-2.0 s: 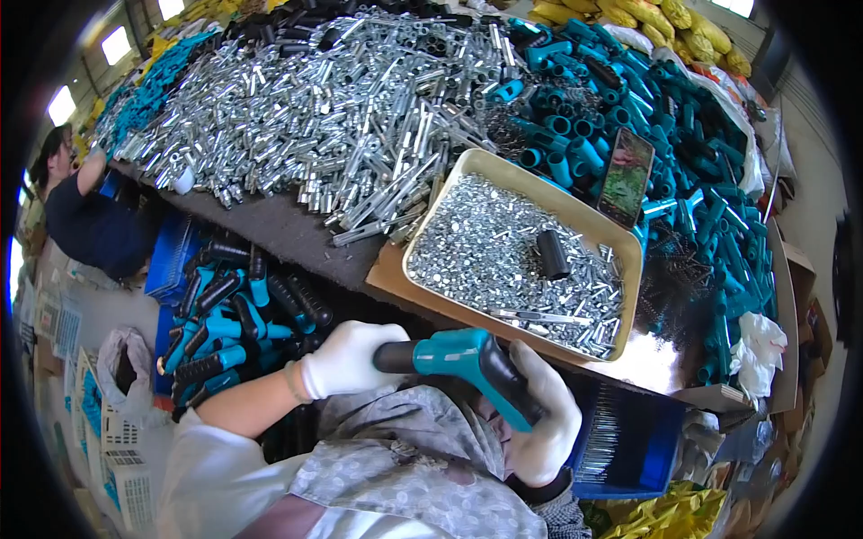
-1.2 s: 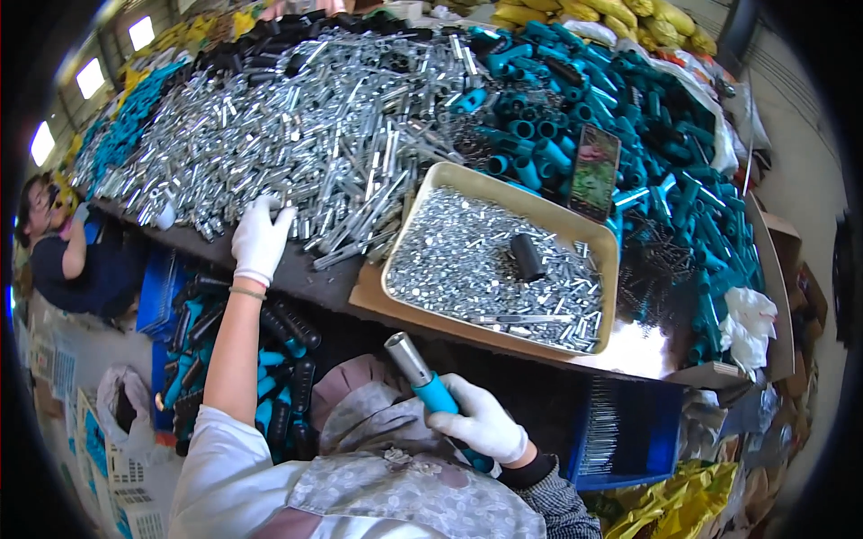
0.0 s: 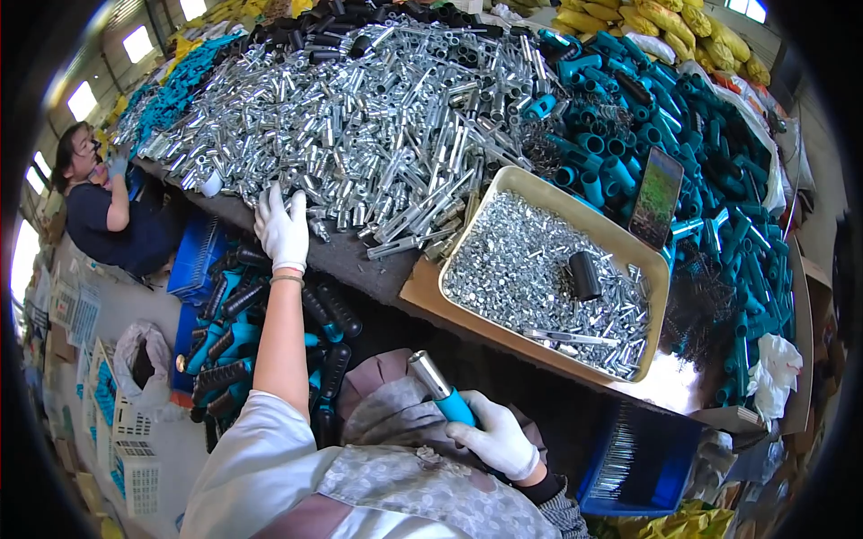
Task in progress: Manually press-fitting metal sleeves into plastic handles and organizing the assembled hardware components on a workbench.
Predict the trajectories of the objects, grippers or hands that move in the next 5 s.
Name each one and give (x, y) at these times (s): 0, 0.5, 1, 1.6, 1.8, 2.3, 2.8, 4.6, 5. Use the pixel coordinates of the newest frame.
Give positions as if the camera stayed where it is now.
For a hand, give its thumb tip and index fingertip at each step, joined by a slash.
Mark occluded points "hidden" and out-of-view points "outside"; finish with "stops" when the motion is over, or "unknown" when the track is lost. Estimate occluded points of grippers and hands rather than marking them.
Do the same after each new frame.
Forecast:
teal and black pistol-grip tool: (469, 429) (494, 429) (521, 425) (528, 442) (532, 445) (533, 445) (535, 445) (435, 412) (426, 409)
short silver metal nozzle: hidden (307, 215) (349, 282) (440, 404) (444, 400) (438, 401) (449, 405) hidden hidden
left hand: (300, 195)/(273, 182) (324, 223)/(305, 212) (398, 334)/(407, 329) (439, 414)/(451, 398) (446, 393)/(450, 389) (438, 422)/(464, 383) (444, 404)/(454, 399) (428, 430)/(449, 399) (434, 418)/(437, 390)
right hand: (444, 426)/(449, 403) (467, 420)/(467, 387) (467, 417)/(478, 376) (465, 439)/(469, 408) (464, 433)/(474, 405) (478, 446)/(477, 416) (475, 437)/(478, 408) (474, 377)/(478, 370) (462, 361)/(464, 351)

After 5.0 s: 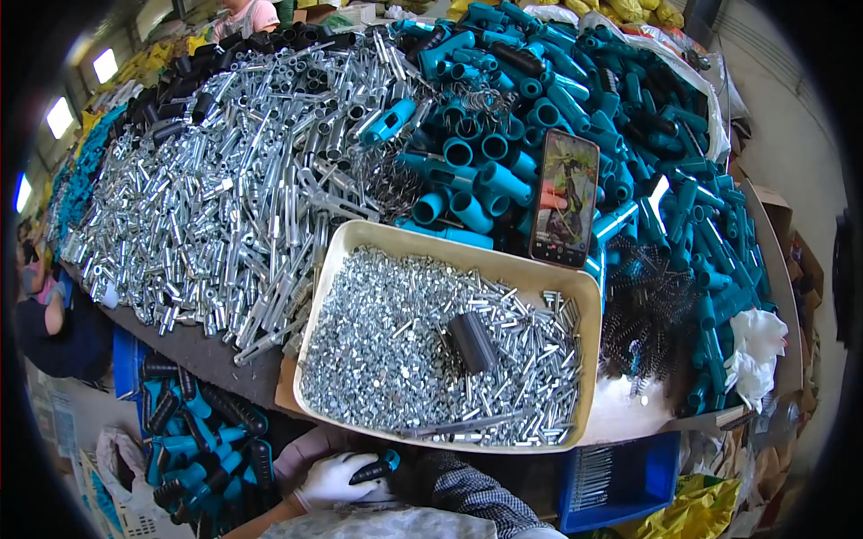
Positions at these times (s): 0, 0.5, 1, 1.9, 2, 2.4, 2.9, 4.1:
teal and black pistol-grip tool: (376, 468) (385, 458) hidden hidden hidden (195, 475) (187, 457) (187, 472)
left hand: (377, 486)/(374, 457) (393, 472)/(384, 443) (402, 457)/(393, 441) (409, 446)/(403, 431) (408, 446)/(401, 431) (200, 513)/(175, 460) (188, 484)/(177, 448) (242, 457)/(239, 446)
right hand: (405, 404)/(405, 392) (407, 392)/(406, 382) (386, 421)/(391, 414) (397, 416)/(402, 398) (396, 414)/(404, 398) (456, 415)/(446, 412) (444, 417)/(434, 415) (409, 479)/(397, 470)

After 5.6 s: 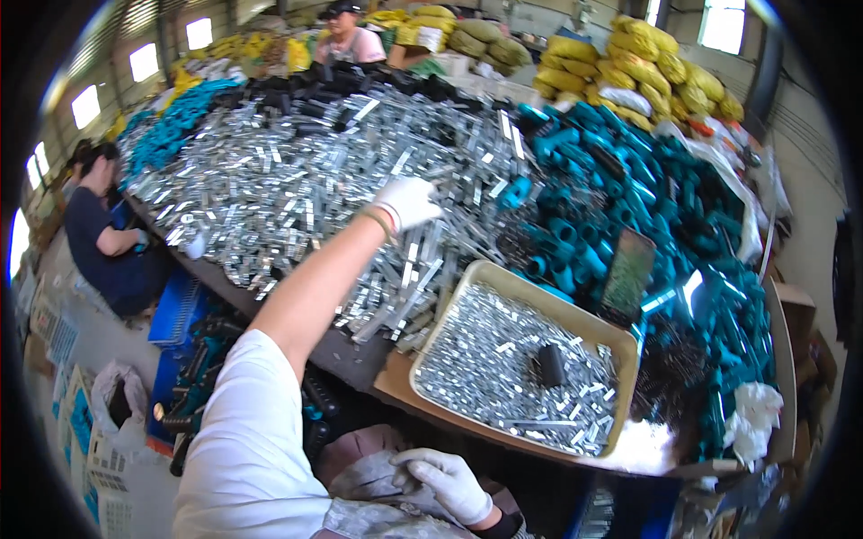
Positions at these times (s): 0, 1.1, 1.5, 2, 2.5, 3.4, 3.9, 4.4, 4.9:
slotted silver metal sleeve: hidden (428, 450) (443, 466) (457, 469) (481, 474) (481, 498) (481, 497) (477, 496) (467, 482)
left hand: (439, 213)/(429, 203) (426, 429)/(446, 438) (454, 485)/(468, 447) (458, 479)/(435, 391) (473, 464)/(475, 426) (472, 511)/(486, 490) (470, 508)/(483, 490) (472, 508)/(479, 487) (463, 497)/(469, 473)
right hand: (413, 463)/(395, 459) (441, 489)/(447, 471) (455, 495)/(453, 475) (586, 399)/(604, 386) (503, 508)/(505, 486) (520, 501)/(490, 490) (581, 485)/(579, 482) (590, 450)/(598, 440) (601, 481)/(608, 477)

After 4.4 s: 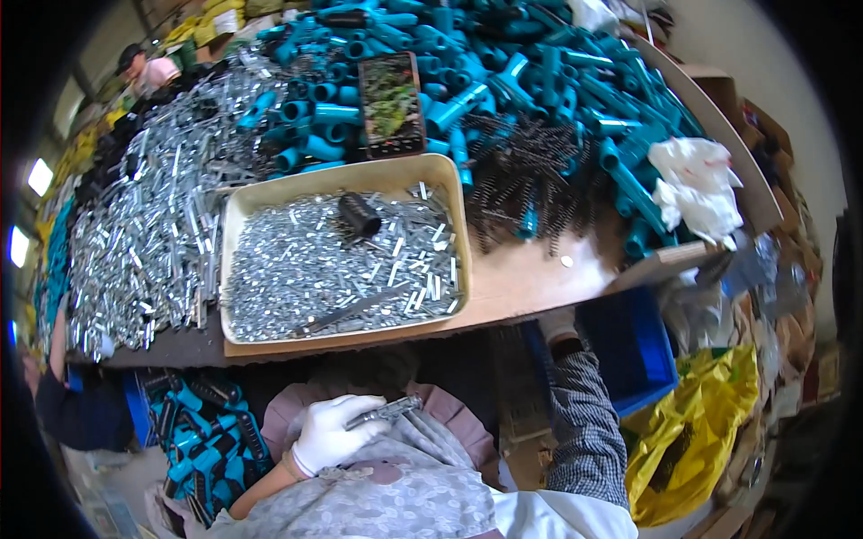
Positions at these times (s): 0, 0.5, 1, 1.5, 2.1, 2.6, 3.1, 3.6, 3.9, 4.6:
slotted silver metal sleeve: (383, 412) (366, 402) (320, 381) (298, 388) (312, 415) (327, 428) (319, 409) (313, 407) (320, 412) (309, 406)
thin steel firing rod: hidden hidden (362, 401) (346, 405) (389, 386) (366, 415) hidden hidden hidden hidden
left hand: (386, 428)/(379, 402) (369, 420)/(364, 392) (327, 412)/(311, 374) (303, 414)/(287, 378) (317, 434)/(307, 404) (331, 445)/(322, 422) (319, 425)/(308, 403) (316, 425)/(304, 403) (320, 429)/(310, 405) (310, 423)/(299, 401)
right hand: (536, 295)/(539, 280) (553, 325)/(559, 317) (361, 408)/(359, 393) (345, 411)/(344, 405) (397, 389)/(396, 381) (359, 428)/(358, 401) (378, 419)/(354, 389) (432, 301)/(414, 282) (508, 99)/(500, 95) (448, 302)/(449, 262)

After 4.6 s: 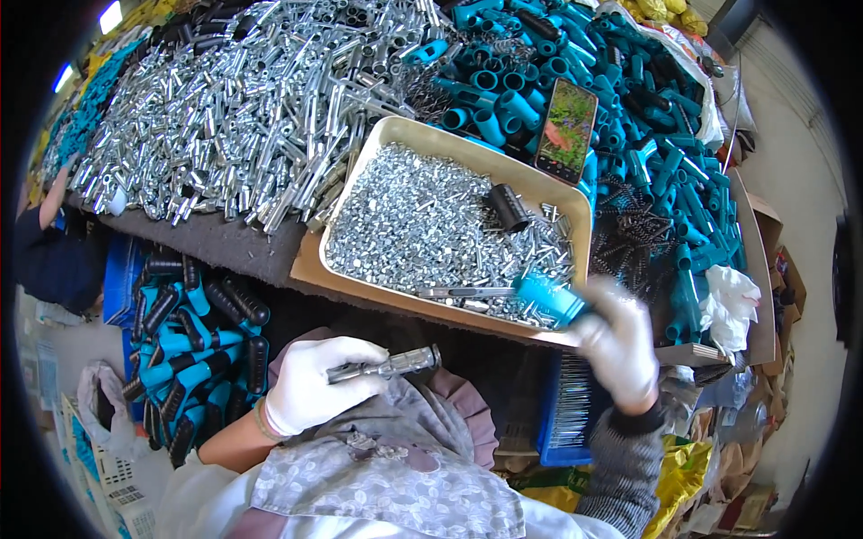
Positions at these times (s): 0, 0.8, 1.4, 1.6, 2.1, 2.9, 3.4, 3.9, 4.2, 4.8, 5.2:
slotted silver metal sleeve: (387, 367) (372, 414) (434, 407) (454, 403) (442, 399) hidden hidden (415, 380) (410, 370) hidden hidden
teal slotted plastic housing: (553, 300) (428, 415) (432, 409) (448, 403) (435, 399) (408, 387) (414, 397) (412, 378) (407, 370) (403, 364) (398, 376)
left hand: (380, 385)/(378, 359) (393, 446)/(404, 396) (430, 438)/(447, 396) (434, 431)/(450, 387) (420, 426)/(429, 383) (413, 406)/(417, 375) (406, 422)/(417, 387) (398, 403)/(401, 359) (395, 395)/(399, 350) (384, 385)/(399, 310) (389, 395)/(406, 327)
right hand: (571, 322)/(577, 291) (435, 433)/(430, 389) (446, 409)/(438, 371) (565, 275)/(563, 272) (554, 248)/(557, 244) (432, 393)/(437, 389) (420, 418)/(427, 396) (466, 250)/(477, 244) (481, 242)/(481, 237) (407, 378)/(405, 348) (413, 391)/(402, 351)

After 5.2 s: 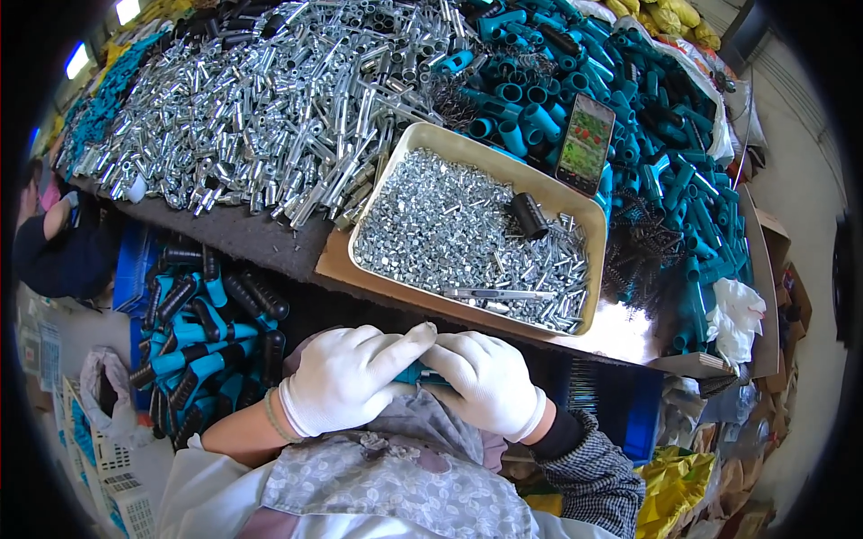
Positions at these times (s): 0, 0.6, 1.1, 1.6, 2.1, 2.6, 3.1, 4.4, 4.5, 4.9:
slotted silver metal sleeve: hidden (440, 364) (424, 332) (393, 366) (415, 347) (410, 336) (405, 348) (407, 361) stops
teal slotted plastic housing: (418, 372) (434, 360) (430, 328) (426, 299) (441, 313) (437, 253) (435, 267) (442, 282) (444, 283) (450, 288)
left hand: (407, 391)/(429, 324) (412, 386)/(421, 346) (412, 364)/(412, 322) (405, 324)/(419, 296) (415, 350)/(426, 307) (422, 283)/(430, 252) (419, 295)/(426, 262) (424, 308)/(434, 278) (425, 311)/(434, 280) (431, 327)/(437, 283)
right hand: (431, 387)/(423, 348) (487, 249)/(495, 246) (481, 247)/(486, 245) (450, 299)/(463, 294) (431, 327)/(455, 314) (506, 253)/(513, 252) (537, 259)/(531, 244) (499, 282)/(485, 275) (483, 292)/(478, 286) (455, 309)/(467, 300)

